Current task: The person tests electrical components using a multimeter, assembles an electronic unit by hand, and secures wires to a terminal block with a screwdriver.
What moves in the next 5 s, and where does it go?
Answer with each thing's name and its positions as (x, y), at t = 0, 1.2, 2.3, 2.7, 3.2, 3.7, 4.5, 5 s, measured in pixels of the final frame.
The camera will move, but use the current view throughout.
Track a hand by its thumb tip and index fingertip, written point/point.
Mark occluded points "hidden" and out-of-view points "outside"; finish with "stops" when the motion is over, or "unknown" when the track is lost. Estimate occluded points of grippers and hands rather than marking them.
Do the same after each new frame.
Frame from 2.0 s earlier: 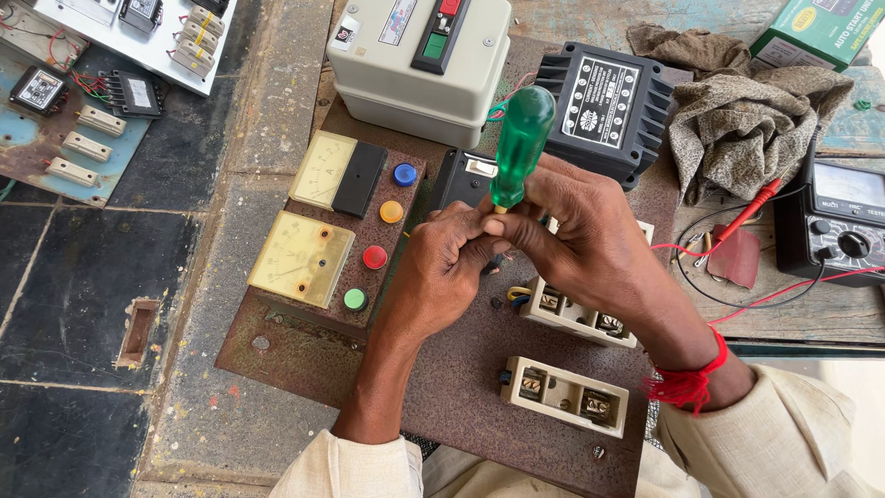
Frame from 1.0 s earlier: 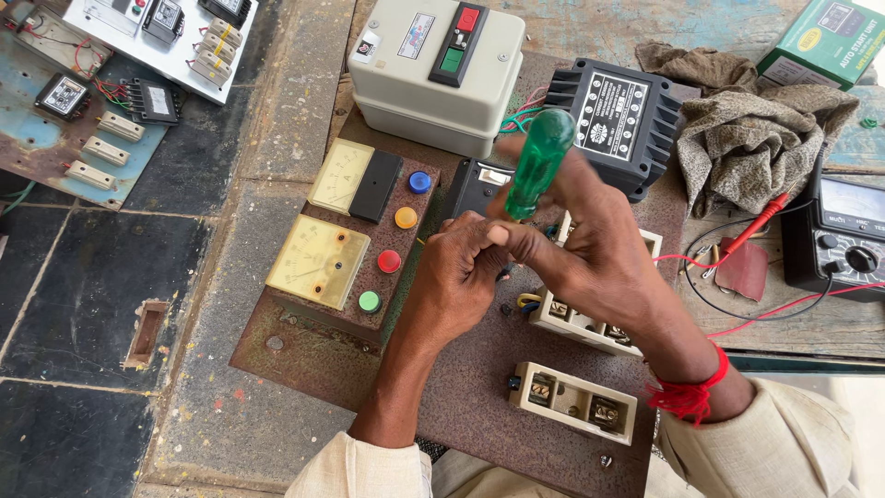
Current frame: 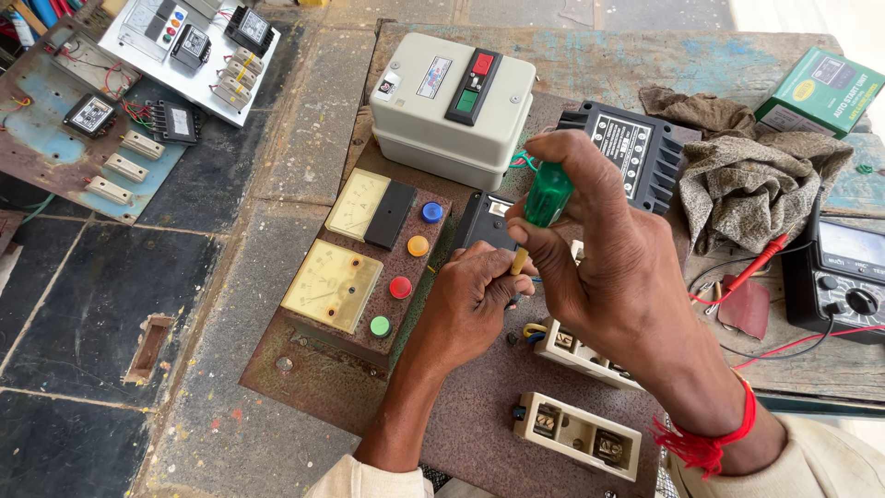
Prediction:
green-handled screwdriver: (535, 221) (526, 114) (504, 114) (498, 120) stops
left hand: (530, 278)/(530, 270) (481, 221)/(483, 166) (484, 219)/(479, 162) (483, 220)/(478, 164) (483, 223)/(478, 168) (482, 222)/(475, 169) (488, 226)/(474, 168) (489, 229)/(470, 167)
right hand: (516, 225)/(550, 141) (522, 86)/(579, 18) (480, 119)/(509, 31) (496, 98)/(502, 17) (488, 102)/(502, 23) (489, 102)/(487, 21) (484, 100)/(498, 33) (479, 99)/(486, 17)

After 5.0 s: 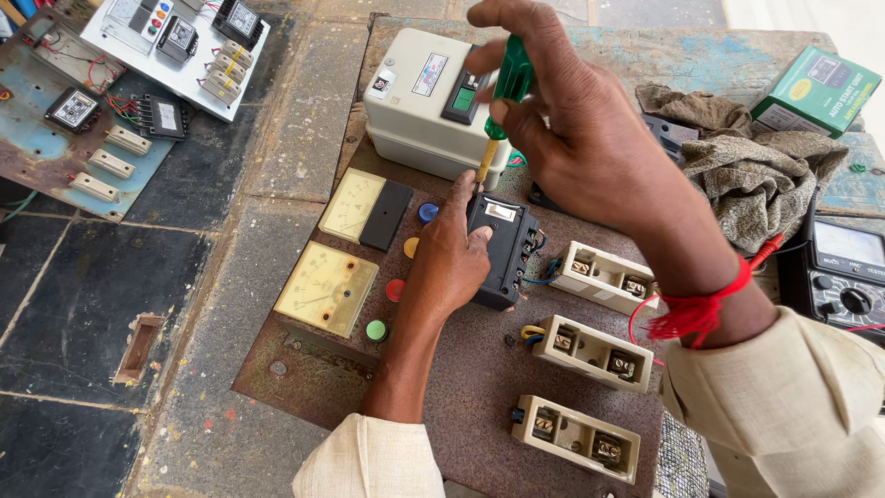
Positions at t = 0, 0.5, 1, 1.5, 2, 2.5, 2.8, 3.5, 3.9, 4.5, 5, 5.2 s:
green-handled screwdriver: (496, 129) (498, 130) (492, 134) (496, 136) (497, 136) (492, 145) (490, 138) (489, 138) (495, 147) (546, 150) (547, 214) (544, 223)
left hand: (486, 233)/(467, 169) (486, 230)/(462, 175) (486, 232)/(461, 174) (488, 233)/(471, 178) (490, 235)/(469, 182) (490, 235)/(470, 180) (490, 233)/(469, 179) (489, 237)/(467, 181) (487, 236)/(471, 175) (495, 233)/(505, 203) (514, 274)/(514, 264) (512, 282)/(511, 267)
right hand: (480, 100)/(489, 14) (485, 98)/(496, 30) (476, 100)/(490, 26) (481, 115)/(480, 36) (476, 117)/(484, 34) (491, 123)/(484, 53) (480, 115)/(485, 46) (471, 105)/(478, 36) (478, 46)/(490, 121) (614, 12)/(570, 94) (593, 82)/(567, 183) (576, 120)/(569, 197)

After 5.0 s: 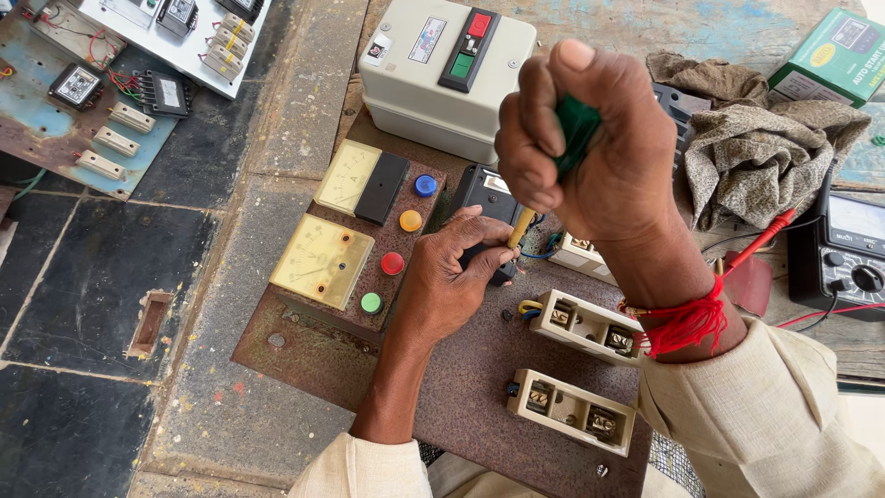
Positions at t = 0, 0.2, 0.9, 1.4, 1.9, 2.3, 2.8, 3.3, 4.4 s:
green-handled screwdriver: (542, 187) (538, 197) (523, 221) (622, 170) (619, 245) (644, 269) (650, 269) (652, 264) (634, 232)
left hand: (513, 253)/(514, 243) (512, 261)/(511, 246) (517, 257)/(513, 243) (506, 284)/(507, 234) (502, 293)/(517, 267) (513, 293)/(511, 279) (497, 314)/(498, 293) (505, 316)/(495, 281) (519, 316)/(532, 293)
right hand: (588, 42)/(564, 154) (571, 85)/(565, 169) (523, 105)/(535, 192) (703, 10)/(637, 116) (584, 241)/(580, 215) (544, 284)/(541, 257) (549, 268)/(545, 247) (556, 239)/(552, 226) (543, 201)/(554, 199)

